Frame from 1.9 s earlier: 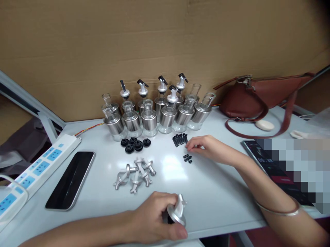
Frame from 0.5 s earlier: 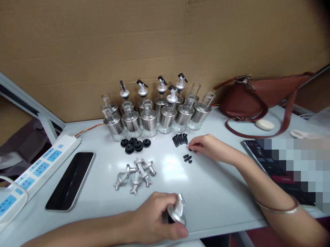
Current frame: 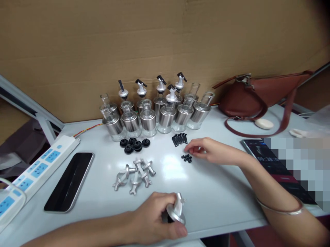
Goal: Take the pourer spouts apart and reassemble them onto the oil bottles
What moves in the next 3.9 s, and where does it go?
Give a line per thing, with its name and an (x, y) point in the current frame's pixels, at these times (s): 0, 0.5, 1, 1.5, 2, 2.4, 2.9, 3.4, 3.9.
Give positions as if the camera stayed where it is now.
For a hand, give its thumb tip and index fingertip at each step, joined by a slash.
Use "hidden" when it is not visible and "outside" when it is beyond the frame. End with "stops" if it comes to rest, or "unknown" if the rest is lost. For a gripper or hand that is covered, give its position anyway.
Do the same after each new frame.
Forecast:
silver pourer spout: (177, 210) (177, 209) (177, 209) (177, 209) (177, 209) (176, 208) (174, 191) (175, 179) (184, 194)
black ribbed stopper: (169, 218) (169, 217) (169, 217) (169, 217) (169, 217) (165, 213) (168, 194) (169, 180) (173, 193)
left hand: (191, 233)/(172, 219) (189, 233)/(171, 219) (191, 232)/(172, 218) (190, 231)/(172, 220) (190, 232)/(171, 219) (193, 244)/(169, 220) (172, 178)/(167, 207) (174, 171)/(168, 194) (178, 200)/(166, 186)
right hand: (193, 155)/(185, 155) (193, 163)/(183, 157) (191, 161)/(183, 161) (186, 164)/(183, 164) (192, 162)/(183, 157) (184, 219)/(181, 187) (179, 198)/(175, 186) (183, 182)/(181, 175) (192, 202)/(190, 191)

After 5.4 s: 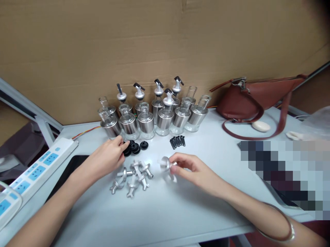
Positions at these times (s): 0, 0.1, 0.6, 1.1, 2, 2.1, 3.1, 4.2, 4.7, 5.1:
silver pourer spout: (166, 164) (166, 166) (153, 168) (153, 166) (151, 168) (151, 169) (151, 172) stops
bunch of silver spouts: (132, 178) (132, 178) (132, 178) (135, 177) (138, 174) (138, 174) (133, 177) stops
glass oil bottle with steel sleeve: (164, 120) (164, 120) (164, 120) (164, 120) (164, 120) (164, 120) (164, 120) (172, 217) (171, 204) (173, 204)
silver pourer spout: (169, 99) (169, 99) (169, 99) (169, 99) (169, 99) (169, 99) (169, 99) (193, 210) (179, 184) (180, 171)
black spout lever: (169, 92) (169, 92) (169, 92) (169, 92) (169, 92) (169, 92) (169, 92) (204, 218) (181, 173) (182, 149)
left hand: (121, 150)/(127, 147) (122, 150)/(127, 148) (121, 148)/(131, 140) (115, 202)/(135, 158) (131, 193)/(144, 163) (132, 190)/(144, 162) (178, 234)/(191, 222) (179, 238)/(165, 174) (184, 233)/(183, 186) (186, 235)/(183, 175)
right hand: (169, 166)/(169, 169) (168, 170)/(167, 171) (164, 186)/(158, 181) (164, 192)/(154, 181) (166, 194)/(152, 171) (165, 195)/(152, 172) (178, 111)/(183, 91) (205, 239)/(182, 183) (182, 206)/(169, 162) (190, 176)/(168, 156)

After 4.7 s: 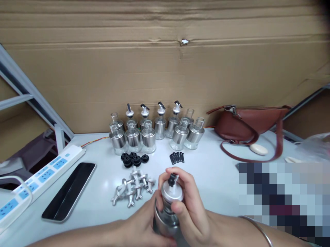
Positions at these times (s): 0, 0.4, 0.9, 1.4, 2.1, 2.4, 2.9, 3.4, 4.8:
glass oil bottle with steel sleeve: (167, 218) (168, 217) (166, 209) (175, 147) (166, 137) stops
silver pourer spout: (172, 190) (173, 178) hidden hidden hidden hidden (169, 203) (163, 210) (167, 223)
black ribbed stopper: hidden (172, 192) hidden hidden hidden hidden (166, 206) (156, 212) (157, 227)
black spout lever: (173, 179) (174, 159) (200, 195) (211, 142) (179, 132) (178, 181) (173, 188) hidden (187, 156)
left hand: outside/(179, 201) outside/(179, 189) (179, 242)/(176, 194) (174, 222)/(171, 191) (174, 218)/(172, 198) (171, 212)/(170, 194) (170, 208)/(162, 198) (178, 231)/(167, 211) outside/(170, 229)
right hand: (173, 207)/(165, 170) (180, 181)/(165, 165) (169, 199)/(171, 193) (184, 134)/(185, 136) (168, 128)/(170, 124) (164, 177)/(170, 177) (165, 199)/(164, 191) (166, 219)/(166, 204) (189, 159)/(193, 162)

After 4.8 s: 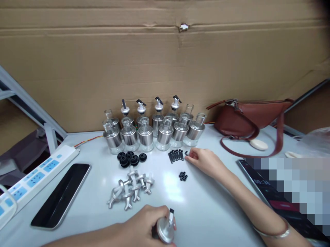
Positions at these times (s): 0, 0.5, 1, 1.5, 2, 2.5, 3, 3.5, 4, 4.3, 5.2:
silver pourer spout: (167, 228) (166, 226) (163, 219) (166, 221) (168, 220) (167, 222) (167, 223) (167, 223) (167, 223) stops
black ribbed stopper: (156, 232) (156, 230) (155, 225) (158, 226) (158, 224) (157, 227) stops
small black spout cap: (172, 211) (171, 208) (167, 199) (169, 201) (177, 175) (182, 159) (186, 169) (188, 175) hidden hidden hidden
left hand: outside/(169, 234) outside/(170, 233) (171, 241)/(167, 236) (176, 245)/(166, 237) (180, 244)/(167, 232) outside/(170, 236) outside/(171, 238) outside/(171, 237) outside/(171, 237) outside/(172, 237) outside/(169, 237)
right hand: (188, 157)/(193, 160) (188, 159)/(184, 159) (175, 169)/(170, 171) (166, 196)/(175, 211) (167, 196)/(178, 211) (184, 160)/(182, 163) (184, 164)/(185, 173) (194, 173)/(184, 173) (192, 172)/(180, 172) (189, 181)/(178, 174) (186, 180)/(179, 181)

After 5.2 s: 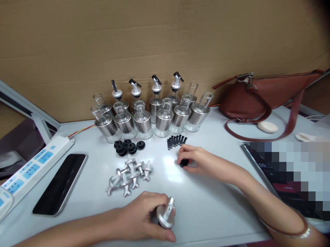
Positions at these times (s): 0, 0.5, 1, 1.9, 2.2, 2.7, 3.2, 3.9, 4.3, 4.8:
silver pourer spout: (167, 214) (167, 214) (167, 214) (167, 214) (166, 213) (166, 213) (166, 213) (166, 213) (164, 206) (165, 202)
black ribbed stopper: (156, 218) (156, 218) (156, 217) (156, 217) (156, 217) (156, 217) (156, 217) (156, 217) (155, 212) (156, 204)
left hand: (183, 246)/(167, 223) outside/(166, 223) (183, 246)/(167, 223) (183, 246)/(167, 222) outside/(166, 223) (182, 245)/(168, 223) (181, 246)/(169, 223) (181, 245)/(170, 222) (173, 228)/(166, 218) (167, 213)/(166, 214)
right hand: (186, 166)/(178, 167) (187, 168)/(179, 169) (193, 165)/(176, 163) (187, 169)/(179, 165) (189, 171)/(182, 169) (187, 176)/(180, 174) (194, 170)/(179, 166) (189, 173)/(181, 172) (173, 184)/(170, 173) (167, 202)/(172, 203)

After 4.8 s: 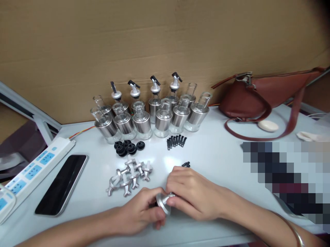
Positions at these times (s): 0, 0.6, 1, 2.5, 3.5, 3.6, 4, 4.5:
bunch of silver spouts: (128, 177) (128, 177) (128, 177) (128, 177) (128, 177) (128, 177) (128, 177) (136, 176)
silver pourer spout: (164, 202) (164, 204) (170, 211) (200, 153) (176, 158) (176, 158) (167, 157) (154, 157)
black ribbed stopper: (155, 204) (155, 203) (159, 208) (113, 142) (125, 143) stops
left hand: (166, 213)/(166, 214) (158, 201)/(168, 223) (171, 218)/(157, 222) (112, 144)/(104, 154) (117, 140)/(122, 146) (117, 140)/(122, 146) (126, 166)/(122, 161) (139, 202)/(141, 172)
right hand: (166, 202)/(171, 203) (169, 207)/(168, 197) (181, 219)/(184, 202) (207, 159)/(190, 155) (184, 160)/(180, 160) (184, 160)/(180, 160) (172, 162)/(174, 169) (156, 184)/(151, 159)

